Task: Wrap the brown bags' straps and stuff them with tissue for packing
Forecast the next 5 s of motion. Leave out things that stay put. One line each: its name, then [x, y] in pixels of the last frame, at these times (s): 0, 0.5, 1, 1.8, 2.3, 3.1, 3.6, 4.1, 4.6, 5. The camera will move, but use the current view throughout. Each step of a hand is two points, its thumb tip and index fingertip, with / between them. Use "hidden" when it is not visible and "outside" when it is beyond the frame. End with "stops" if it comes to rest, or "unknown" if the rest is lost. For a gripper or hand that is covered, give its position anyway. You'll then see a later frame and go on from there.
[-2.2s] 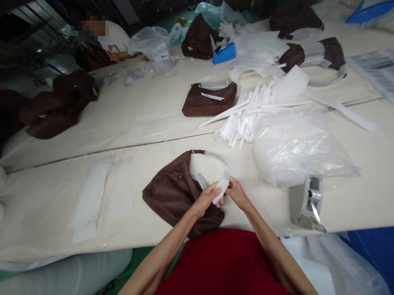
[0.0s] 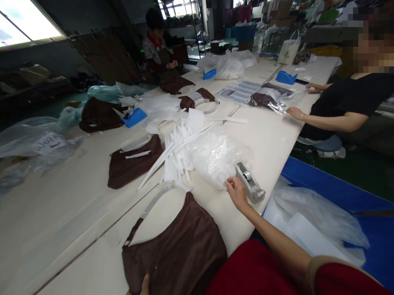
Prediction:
brown shoulder bag: hidden hidden [180, 249] [165, 291] [183, 273] outside outside outside outside [177, 291]
small white wrapping sheet: hidden [226, 178] [244, 181] [188, 249] [193, 246] [174, 249] [162, 264] [160, 267] [153, 258] [152, 254]
right hand: [226, 183]/[226, 183] [232, 178]/[234, 179] [256, 175]/[259, 177] [188, 249]/[188, 241] [193, 245]/[197, 235] [168, 252]/[168, 245] [162, 267]/[162, 255] [158, 269]/[159, 259] [160, 254]/[159, 250] [154, 262]/[159, 261]

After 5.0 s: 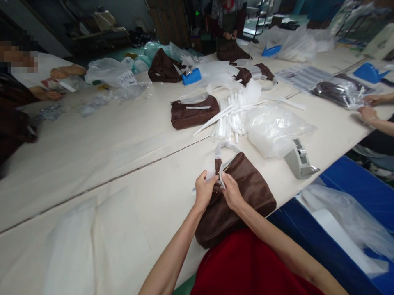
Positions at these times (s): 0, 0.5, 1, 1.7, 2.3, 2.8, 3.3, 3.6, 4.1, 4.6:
small white wrapping sheet: [218, 170] [218, 174] [217, 176] [218, 178] [218, 179] [221, 179] stops
left hand: [218, 177]/[214, 178] [214, 177]/[212, 184] [220, 177]/[222, 177] [223, 174]/[224, 174] [221, 173]/[221, 176] [224, 176]/[225, 181] [228, 182]/[226, 182] stops
right hand: [223, 173]/[220, 177] [222, 173]/[220, 180] [221, 174]/[219, 180] [221, 177]/[219, 180] [224, 179]/[218, 183] [222, 184]/[224, 188] [221, 189]/[227, 184] [285, 176]/[282, 176] [312, 161]/[312, 164] [321, 163]/[320, 166]

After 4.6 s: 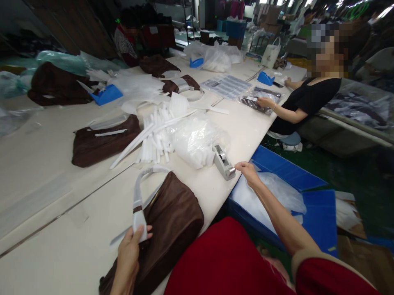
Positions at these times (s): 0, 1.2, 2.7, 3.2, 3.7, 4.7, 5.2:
brown shoulder bag: [161, 228] [179, 228] [164, 245] [189, 220] [179, 220] [131, 208] [131, 208]
small white wrapping sheet: [140, 225] [138, 231] hidden [112, 237] hidden hidden hidden
left hand: [145, 226]/[144, 226] [142, 230]/[147, 231] [131, 248]/[140, 226] [104, 236]/[122, 229] [104, 276]/[103, 275] unknown
right hand: [235, 167]/[236, 170] [137, 235]/[150, 231] unknown

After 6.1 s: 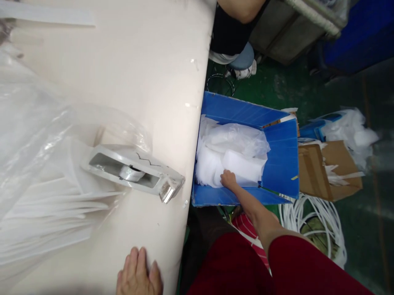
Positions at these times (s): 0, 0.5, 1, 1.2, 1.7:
long translucent wrapping sheet: [214, 170] [210, 198] outside outside outside
left hand: [153, 262]/[140, 249] [153, 262]/[140, 248] outside/[161, 267] outside outside
right hand: [221, 180]/[220, 179] [205, 215]/[209, 214] outside outside outside

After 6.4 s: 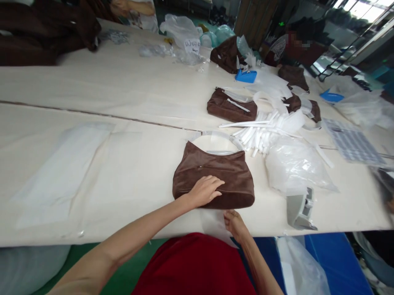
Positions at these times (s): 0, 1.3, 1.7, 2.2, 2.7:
left hand: [220, 193]/[223, 188] [199, 196]/[204, 187] [202, 188]/[206, 190] [195, 186]/[198, 188] [182, 189]/[188, 191]

